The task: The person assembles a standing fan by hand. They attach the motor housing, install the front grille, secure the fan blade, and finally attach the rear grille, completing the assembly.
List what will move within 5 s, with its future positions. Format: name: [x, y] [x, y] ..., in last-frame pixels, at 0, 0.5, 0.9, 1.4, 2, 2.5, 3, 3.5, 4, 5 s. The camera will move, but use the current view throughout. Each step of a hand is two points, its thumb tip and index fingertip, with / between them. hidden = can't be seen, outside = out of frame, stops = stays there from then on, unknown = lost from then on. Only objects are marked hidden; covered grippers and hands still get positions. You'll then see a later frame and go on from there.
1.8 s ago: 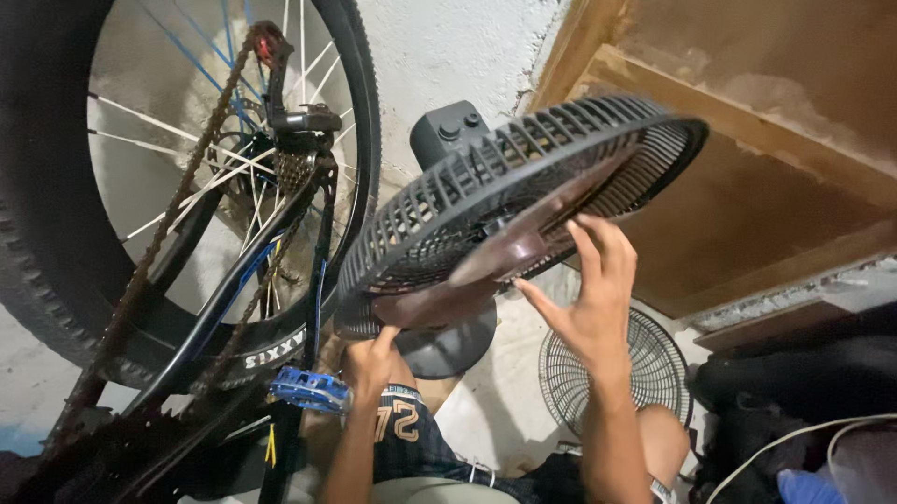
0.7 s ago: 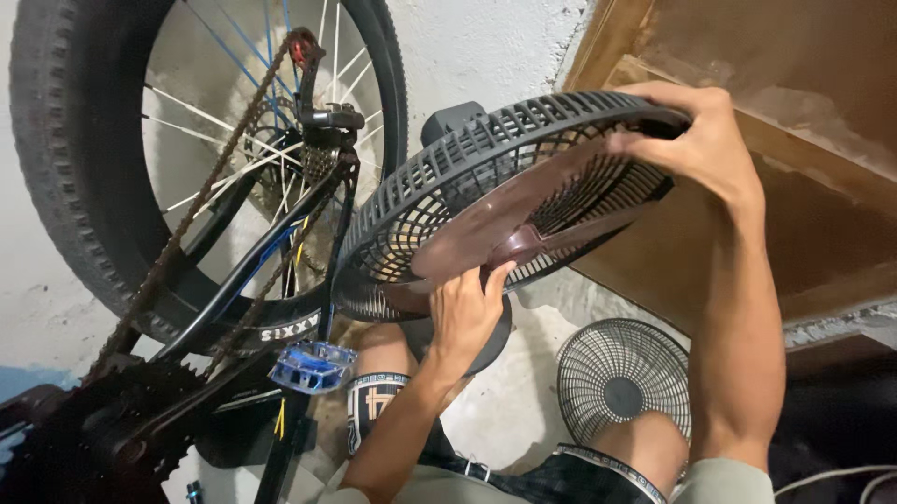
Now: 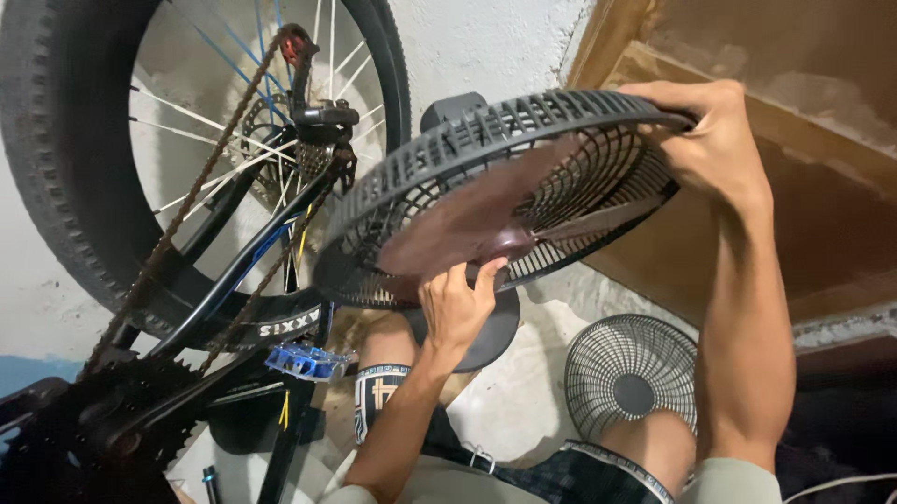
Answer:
black round front fan grille: [632, 391] [632, 391] [632, 391] [632, 391] [632, 391] [632, 391] [640, 358] [655, 360] [635, 373] [650, 432]
maroon plastic fan blade: [500, 238] [497, 240] [498, 239] [493, 243] [520, 242] stops
left hand: [500, 259]/[473, 264] [491, 263]/[468, 246] [495, 260]/[476, 250] [494, 267]/[476, 256] [509, 324]/[477, 293] [563, 372]/[558, 357] [582, 377]/[580, 367] [566, 370]/[563, 363] [566, 348]/[544, 331] [611, 306]/[624, 303]
right hand: [643, 125]/[619, 98] [635, 132]/[613, 98] [638, 127]/[619, 95] [625, 138]/[644, 80] [646, 339]/[643, 342] [607, 371]/[620, 369] [601, 383]/[605, 380] [685, 383]/[689, 377] [788, 434]/[776, 420] [883, 501]/[837, 453]

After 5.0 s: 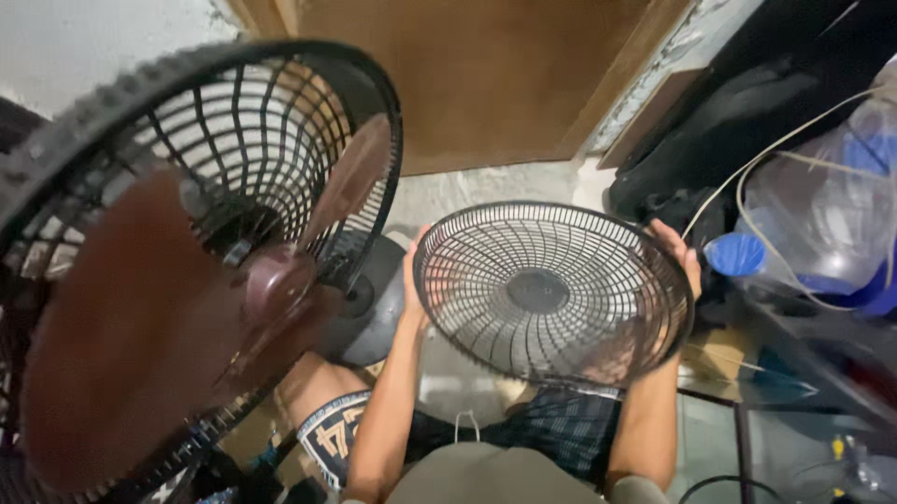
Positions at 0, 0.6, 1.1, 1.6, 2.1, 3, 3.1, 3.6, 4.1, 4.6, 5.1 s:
black round front fan grille: [547, 291] [618, 364] outside hidden outside outside outside outside [134, 484] [144, 473] [144, 461]
left hand: [412, 246]/[432, 227] [366, 298]/[431, 257] unknown
right hand: [695, 251]/[658, 229] outside unknown

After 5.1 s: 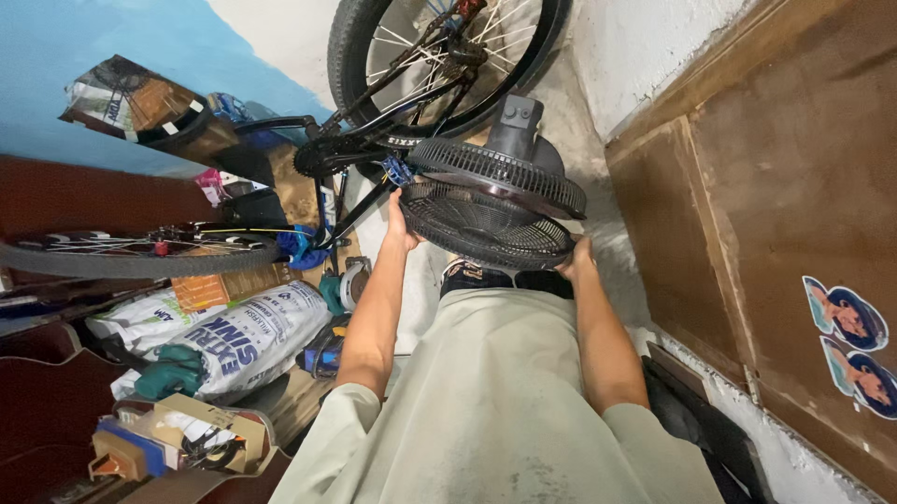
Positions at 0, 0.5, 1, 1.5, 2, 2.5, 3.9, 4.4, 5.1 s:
black round front fan grille: [484, 230] [485, 227] [487, 225] [487, 225] [495, 218] [497, 203] [499, 210] [463, 217] [526, 205]
left hand: [398, 184]/[433, 192] [399, 182]/[433, 190] [400, 181]/[434, 189] [399, 179]/[433, 190] [402, 166]/[439, 182] [408, 161]/[428, 175] [423, 212]/[406, 187] [424, 222]/[404, 199] [448, 224]/[425, 195]
right hand: [573, 229]/[550, 226] [573, 227]/[554, 230] [576, 228]/[556, 230] [578, 227]/[558, 226] [584, 224]/[557, 222] [578, 219]/[571, 213] [553, 227]/[584, 213] unknown

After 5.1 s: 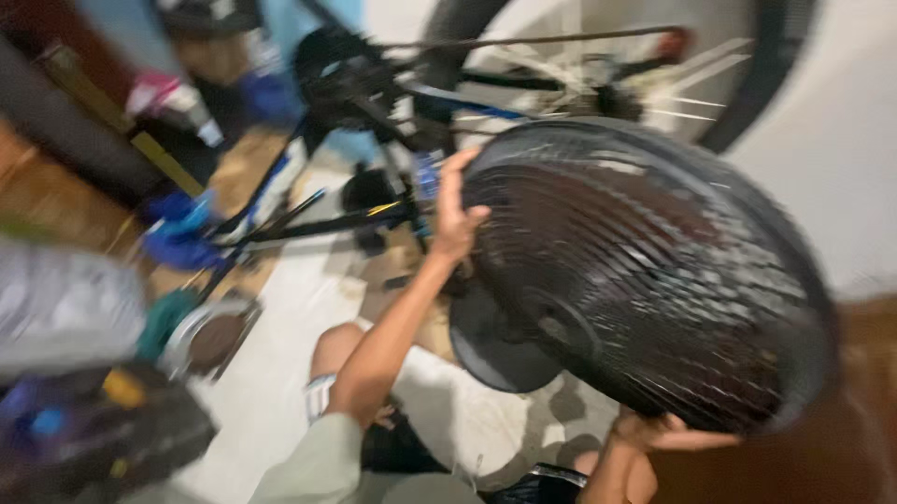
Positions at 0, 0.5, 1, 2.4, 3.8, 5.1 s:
black round front fan grille: [624, 294] [665, 303] [698, 323] [698, 330] [647, 306] [644, 286]
left hand: [482, 213]/[471, 154] [582, 234]/[574, 128] [800, 334]/[844, 200] [806, 347]/outside [502, 265]/[485, 238] [516, 291]/[522, 262]
right hand: [670, 420]/[739, 422] [704, 448]/[774, 448] [721, 464]/[782, 448] [724, 466]/[801, 470] [687, 467]/[780, 479] [861, 450]/outside

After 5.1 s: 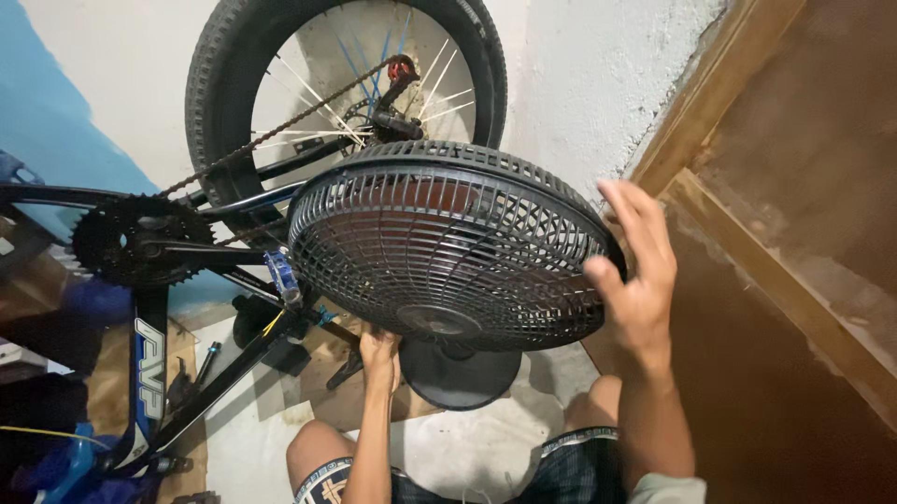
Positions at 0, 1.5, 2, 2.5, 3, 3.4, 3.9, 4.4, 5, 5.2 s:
black round front fan grille: [451, 259] [470, 256] [464, 255] [479, 246] [509, 241] [507, 242] [513, 249] [483, 242] [449, 252] [429, 258]
left hand: [391, 330]/[384, 305] [401, 333]/[378, 303] [442, 346]/[396, 311] [445, 341]/[419, 312] [434, 333]/[421, 313] [382, 335]/[359, 302] [381, 323]/[364, 295] [442, 340]/[420, 313] [438, 343]/[424, 317] [437, 343]/[428, 320]
right hand: [585, 267]/[610, 199] [448, 250]/[460, 143] [451, 229]/[451, 145] [474, 219]/[473, 136] [565, 214]/[556, 186] [576, 201]/[575, 205] [575, 210]/[578, 204] [470, 226]/[475, 146] [605, 309]/[616, 274] [556, 364]/[579, 323]

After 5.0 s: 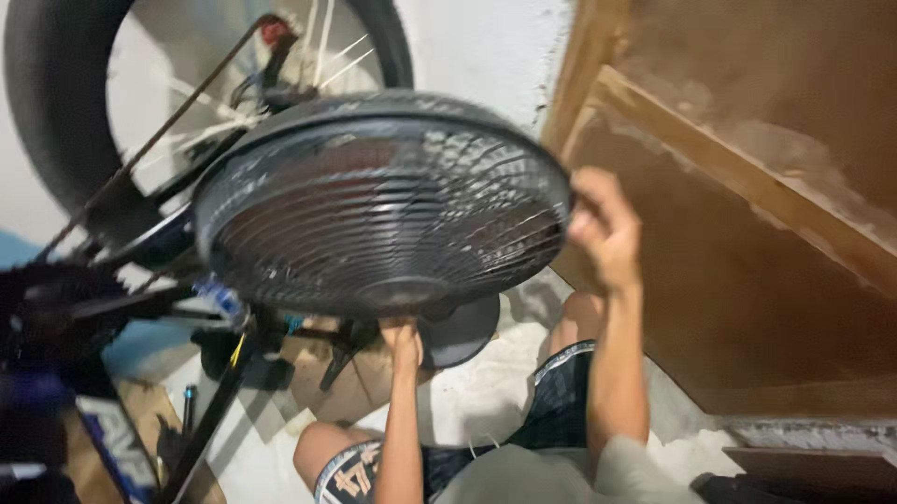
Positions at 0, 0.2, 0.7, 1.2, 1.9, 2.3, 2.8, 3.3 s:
black round front fan grille: [385, 224] [369, 237] [325, 248] [332, 251] [341, 250] [362, 249] [388, 252] [347, 179]
left hand: [415, 316]/[390, 296] [413, 317]/[395, 298] [401, 327]/[390, 307] [399, 331]/[383, 308] [399, 332]/[387, 310] [394, 329]/[379, 306] [389, 326]/[370, 304] [307, 310]/[327, 304]
right hand: [568, 231]/[566, 187] [536, 296]/[544, 245] [522, 302]/[530, 268] [546, 293]/[542, 224] [545, 280]/[541, 221] [553, 274]/[542, 218] [557, 253]/[542, 228] [526, 235]/[510, 240]

